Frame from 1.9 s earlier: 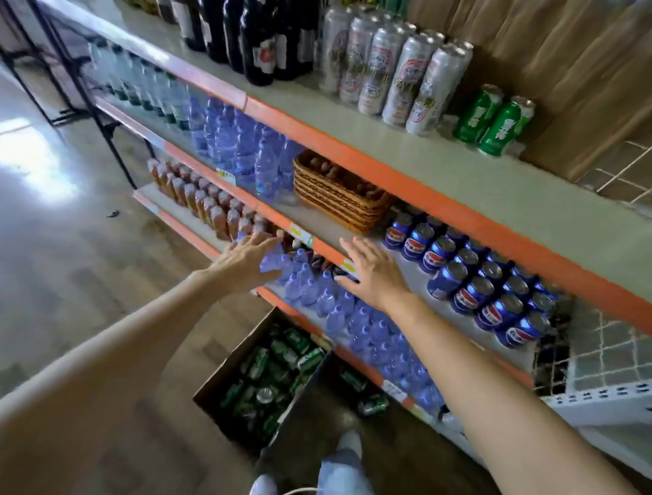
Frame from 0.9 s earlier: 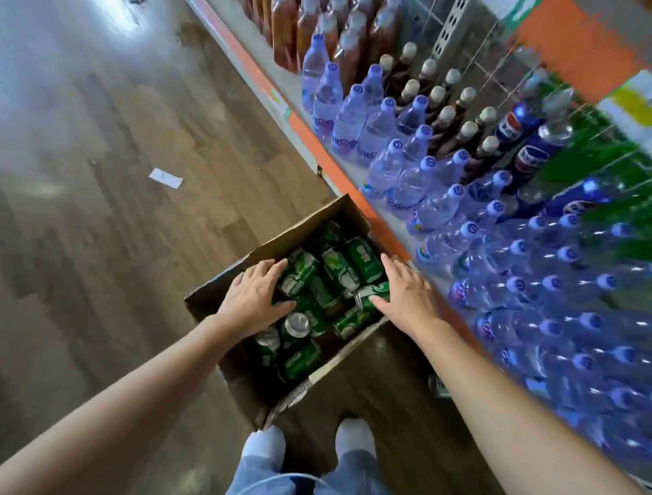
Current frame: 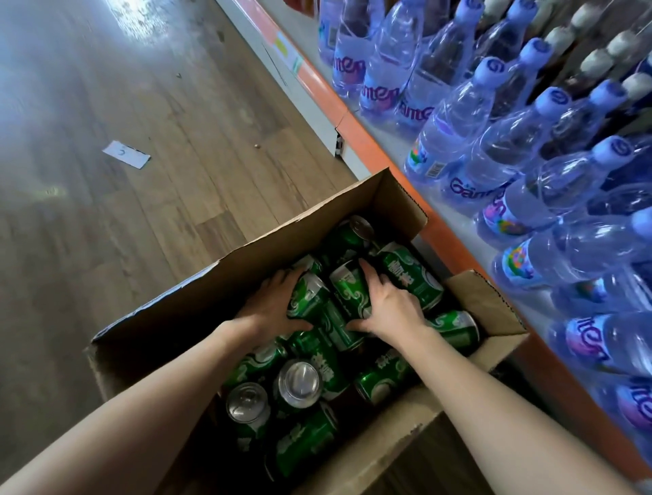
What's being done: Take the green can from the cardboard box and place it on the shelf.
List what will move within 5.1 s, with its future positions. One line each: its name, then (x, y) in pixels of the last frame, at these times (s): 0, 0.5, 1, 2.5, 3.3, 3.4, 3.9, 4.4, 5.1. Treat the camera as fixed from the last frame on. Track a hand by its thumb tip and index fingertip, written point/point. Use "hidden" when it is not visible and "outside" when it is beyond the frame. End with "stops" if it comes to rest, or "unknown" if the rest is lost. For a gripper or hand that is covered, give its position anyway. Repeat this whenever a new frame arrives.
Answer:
green beer can: (308, 296) (295, 301) hidden hidden hidden hidden hidden hidden hidden
green beer can: (351, 289) (405, 291) hidden hidden hidden hidden hidden hidden hidden
left hand: (314, 325)/(304, 259) (290, 344)/(303, 246) unknown
right hand: (345, 320)/(363, 252) (396, 342)/(403, 244) unknown

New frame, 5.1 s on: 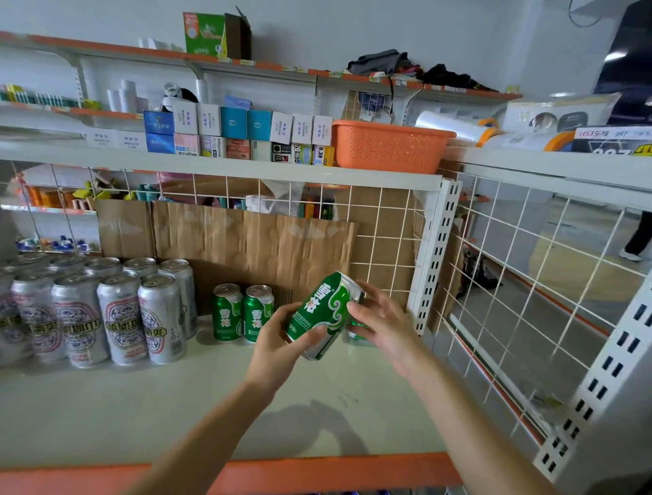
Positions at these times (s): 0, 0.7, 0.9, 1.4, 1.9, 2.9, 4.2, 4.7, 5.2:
green beer can: (324, 314) (340, 321) (342, 321) (317, 341) (301, 373) (295, 357) (289, 318) (290, 318) (289, 311)
left hand: (325, 333)/(312, 307) (342, 338)/(324, 305) (348, 360)/(334, 327) (329, 382)/(312, 336) (307, 412)/(293, 371) (305, 349)/(311, 324) (297, 306)/(306, 286) (302, 311)/(309, 282) (319, 402)/(303, 370)
right hand: (341, 311)/(346, 285) (348, 311)/(346, 283) (353, 309)/(343, 280) (342, 343)/(342, 314) (338, 409)/(345, 364) (336, 417)/(340, 381) (335, 414)/(338, 379) (335, 415)/(339, 378) (348, 398)/(351, 369)

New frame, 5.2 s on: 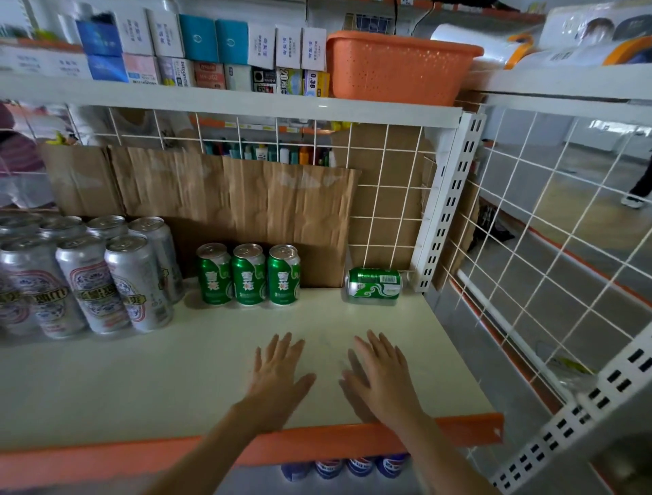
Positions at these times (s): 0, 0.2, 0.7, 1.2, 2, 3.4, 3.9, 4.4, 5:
green beer can: (374, 284) (374, 284) (366, 283) (364, 284) (382, 294) (337, 344) (349, 338) (341, 336) (327, 313)
left hand: (318, 368)/(301, 334) (312, 371)/(300, 332) (312, 371)/(301, 333) (313, 367)/(300, 335) (313, 361)/(300, 329) (351, 303)/(326, 274) (292, 303)/(288, 294) (277, 375)/(263, 339) (274, 377)/(274, 338)
right hand: (350, 368)/(353, 332) (350, 355)/(364, 324) (365, 299)/(373, 260) (372, 298)/(373, 270) (364, 306)/(383, 282) (311, 376)/(349, 320) (332, 380)/(349, 325) (328, 368)/(349, 326) (313, 341)/(337, 306)

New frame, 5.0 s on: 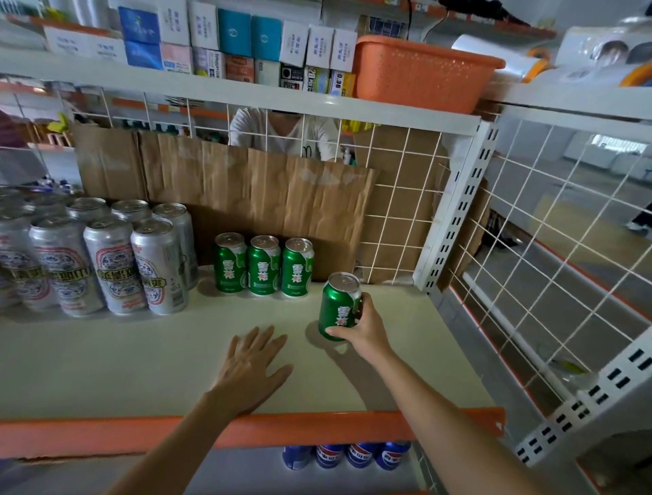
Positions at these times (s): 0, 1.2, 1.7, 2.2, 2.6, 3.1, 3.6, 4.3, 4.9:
green beer can: (339, 306) (328, 270) stops
left hand: (290, 364)/(286, 328) (293, 365)/(283, 350) (288, 365)/(285, 328) (290, 364)/(278, 324) (292, 460)/(272, 402) outside outside outside outside
right hand: (325, 332)/(348, 301) (316, 292)/(337, 272) (328, 306)/(348, 281) (326, 377)/(344, 338) (346, 455)/(358, 392) outside outside outside outside

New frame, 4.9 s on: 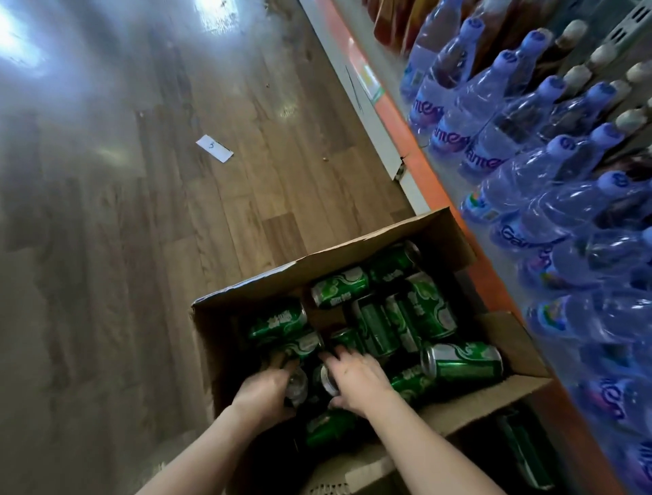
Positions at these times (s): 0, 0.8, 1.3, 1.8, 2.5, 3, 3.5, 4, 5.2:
green beer can: (294, 386) (311, 428) hidden hidden hidden hidden hidden hidden hidden
green beer can: (328, 380) (432, 382) hidden hidden hidden hidden hidden hidden hidden
left hand: (296, 406)/(298, 353) (295, 420)/(319, 324) unknown
right hand: (331, 399)/(322, 349) (472, 424)/(466, 343) unknown

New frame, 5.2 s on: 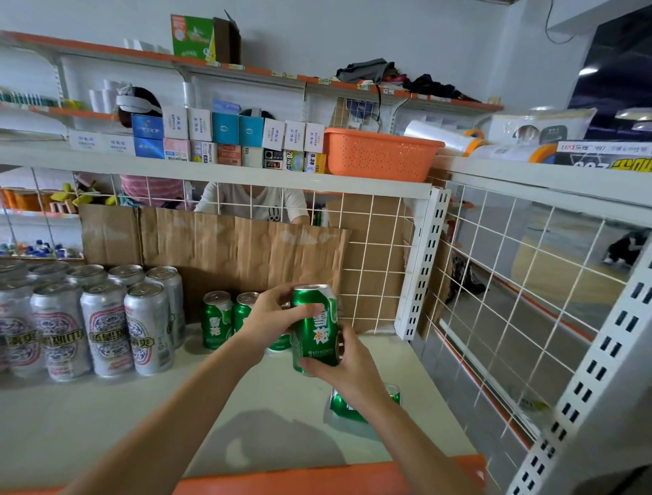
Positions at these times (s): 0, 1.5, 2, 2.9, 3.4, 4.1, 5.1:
green beer can: (315, 329) (341, 314) (336, 315) (337, 313) (335, 313) (338, 307) (338, 307)
green beer can: (357, 404) (357, 404) (357, 404) (357, 404) (357, 404) (363, 364) (349, 351)
left hand: (323, 307)/(313, 291) (311, 419)/(299, 403) (309, 402)/(298, 369) (310, 402)/(298, 369) (308, 403)/(297, 371) (307, 403)/(298, 371) (342, 335)/(334, 307)
right hand: (296, 361)/(320, 326) (333, 350)/(353, 321) (330, 349)/(343, 320) (333, 343)/(344, 318) (331, 344)/(350, 320) (369, 386)/(367, 338) (341, 381)/(354, 347)

